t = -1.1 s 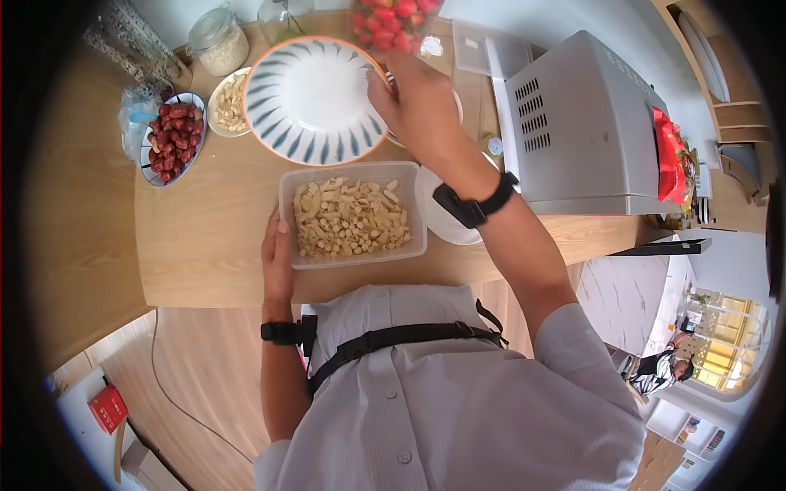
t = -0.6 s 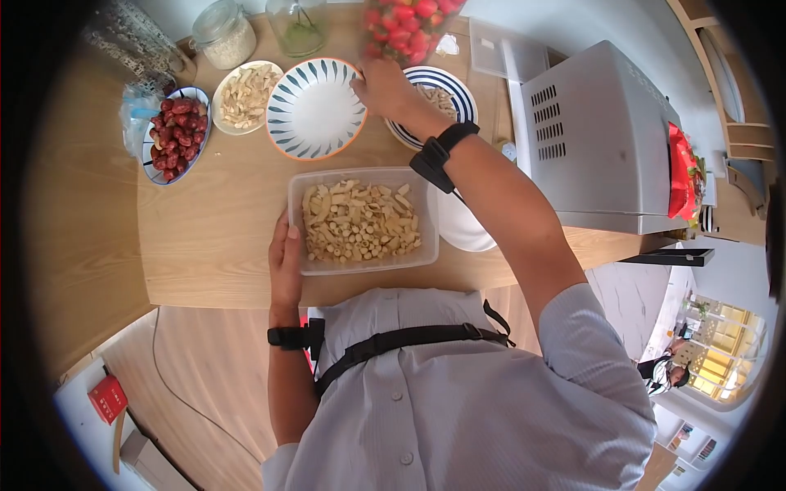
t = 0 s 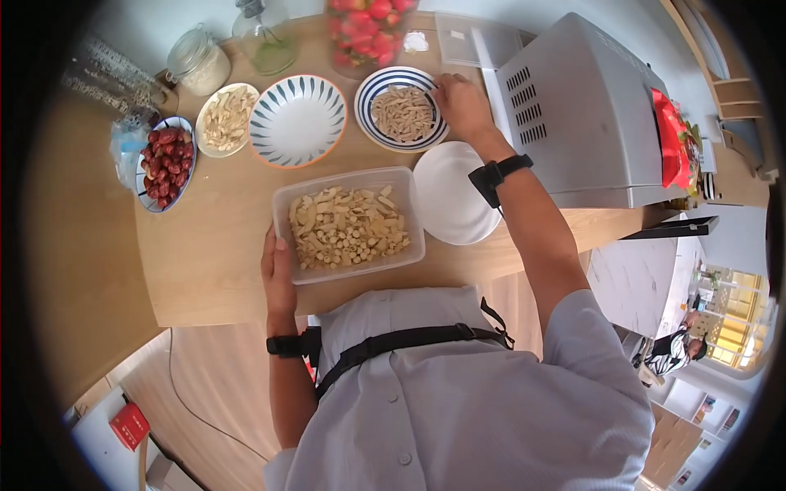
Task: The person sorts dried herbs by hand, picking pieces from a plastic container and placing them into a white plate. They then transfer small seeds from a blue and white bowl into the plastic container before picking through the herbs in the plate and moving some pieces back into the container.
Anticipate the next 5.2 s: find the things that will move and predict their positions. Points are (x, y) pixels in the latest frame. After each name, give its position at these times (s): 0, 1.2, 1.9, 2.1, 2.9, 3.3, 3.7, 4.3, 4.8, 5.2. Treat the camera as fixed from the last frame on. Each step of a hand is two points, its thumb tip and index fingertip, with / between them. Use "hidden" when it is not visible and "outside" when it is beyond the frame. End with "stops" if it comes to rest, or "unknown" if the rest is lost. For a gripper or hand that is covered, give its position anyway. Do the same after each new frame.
shallow bowl with blue concentric rings: (402, 109) (360, 164) (367, 125) (418, 93) (409, 107) stops
right hand: (437, 92)/(440, 86) (415, 129)/(411, 108) (447, 102)/(447, 70) (470, 82)/(472, 64) (384, 171)/(365, 159) (361, 245)/(337, 243) (342, 240)/(311, 230) (374, 218)/(350, 197) (378, 252)/(361, 246) (375, 235)/(350, 229)

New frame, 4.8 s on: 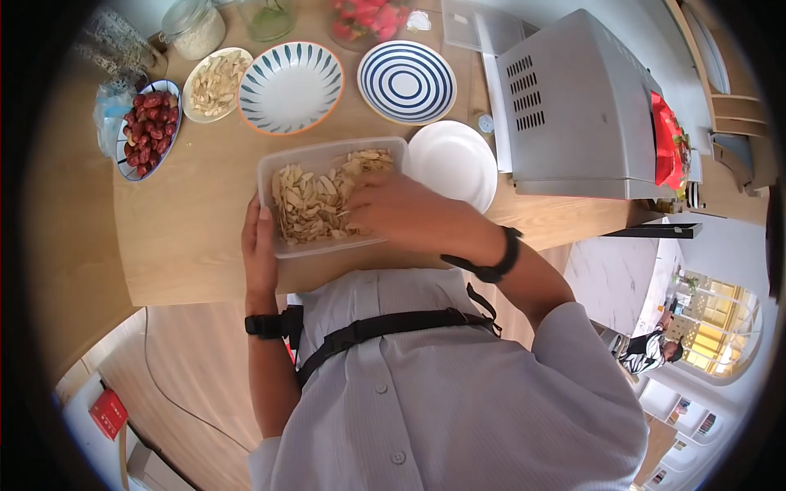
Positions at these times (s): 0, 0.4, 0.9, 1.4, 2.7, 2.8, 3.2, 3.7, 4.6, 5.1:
left hand: (265, 209)/(270, 188) (264, 209)/(268, 188) (313, 224)/(309, 186) (342, 235)/(343, 220) (333, 212)/(328, 203) (337, 211)/(334, 197) (323, 198)/(321, 174) (309, 203)/(312, 184) (263, 184)/(266, 153) (262, 184)/(265, 154)
right hand: (369, 226)/(351, 219) (366, 209)/(339, 202) (360, 197)/(336, 178) (397, 230)/(388, 224) (372, 197)/(361, 183) (362, 197)/(349, 184) (386, 201)/(372, 186) (393, 212)/(366, 194) (388, 163)/(375, 136) (393, 161)/(377, 139)

